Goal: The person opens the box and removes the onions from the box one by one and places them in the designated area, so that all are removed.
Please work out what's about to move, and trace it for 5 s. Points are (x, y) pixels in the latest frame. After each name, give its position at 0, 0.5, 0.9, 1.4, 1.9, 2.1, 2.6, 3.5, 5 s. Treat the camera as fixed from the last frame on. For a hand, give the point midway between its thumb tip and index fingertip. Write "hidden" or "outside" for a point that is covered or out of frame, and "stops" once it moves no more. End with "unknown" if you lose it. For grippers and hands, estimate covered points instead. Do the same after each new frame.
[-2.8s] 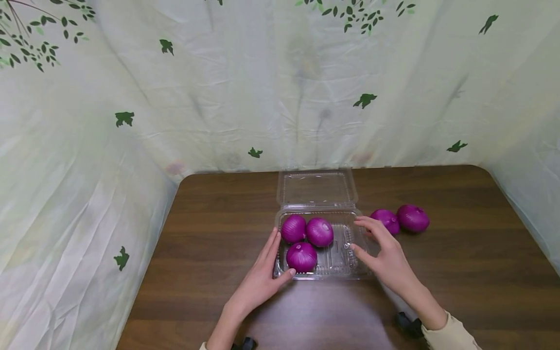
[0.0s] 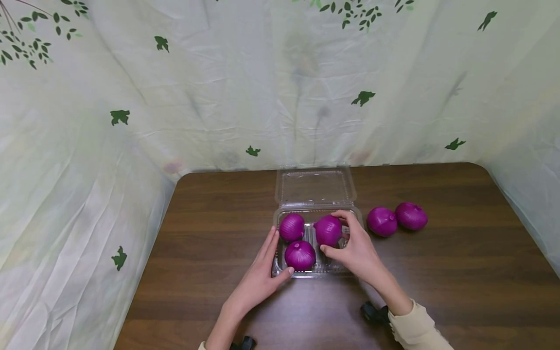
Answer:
purple onion: (328, 230) (344, 229) (359, 228) (383, 224) (406, 220) (417, 217) (441, 212) (445, 215) (443, 218)
right hand: (318, 231) (333, 229) (349, 228) (375, 225) (395, 221) (406, 218) (433, 210) (437, 214) (415, 219)

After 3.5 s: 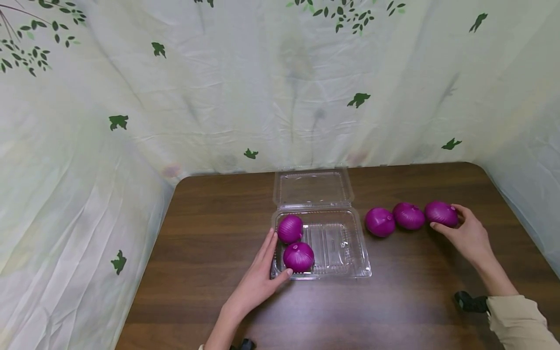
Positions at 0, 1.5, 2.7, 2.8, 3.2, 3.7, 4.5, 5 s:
right hand: (434, 214) (411, 219) (324, 247) (319, 249) (302, 255) (289, 254) (287, 254) (296, 251)

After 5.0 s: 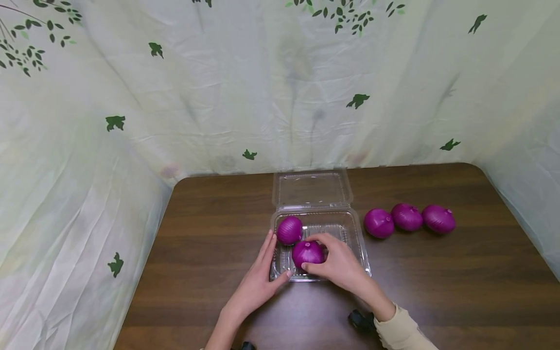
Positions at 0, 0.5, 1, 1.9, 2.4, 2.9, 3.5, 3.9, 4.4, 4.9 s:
purple onion: (307, 255) (321, 247) (343, 243) (381, 247) (391, 255) (392, 255) (391, 255) (391, 252) stops
right hand: (295, 253) (310, 247) (335, 243) (375, 243) (381, 253) (383, 251) (384, 251) (385, 249) (369, 247) (329, 249)

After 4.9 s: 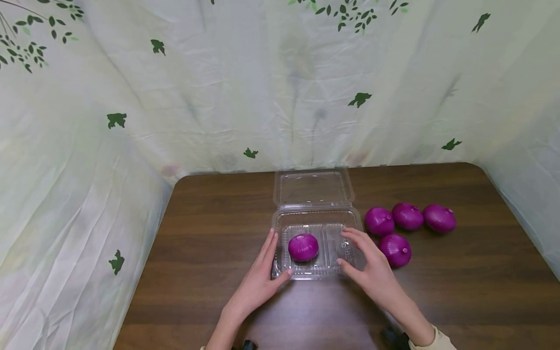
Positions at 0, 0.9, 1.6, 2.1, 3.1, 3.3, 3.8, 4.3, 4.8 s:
purple onion: (303, 247) (304, 248) (310, 252) (320, 245) (350, 240) (357, 240) (377, 241) (402, 239) (425, 240)
right hand: (331, 248) (293, 241) (297, 244) (307, 244) (338, 240) (347, 241) (370, 240) (394, 239) (414, 239)

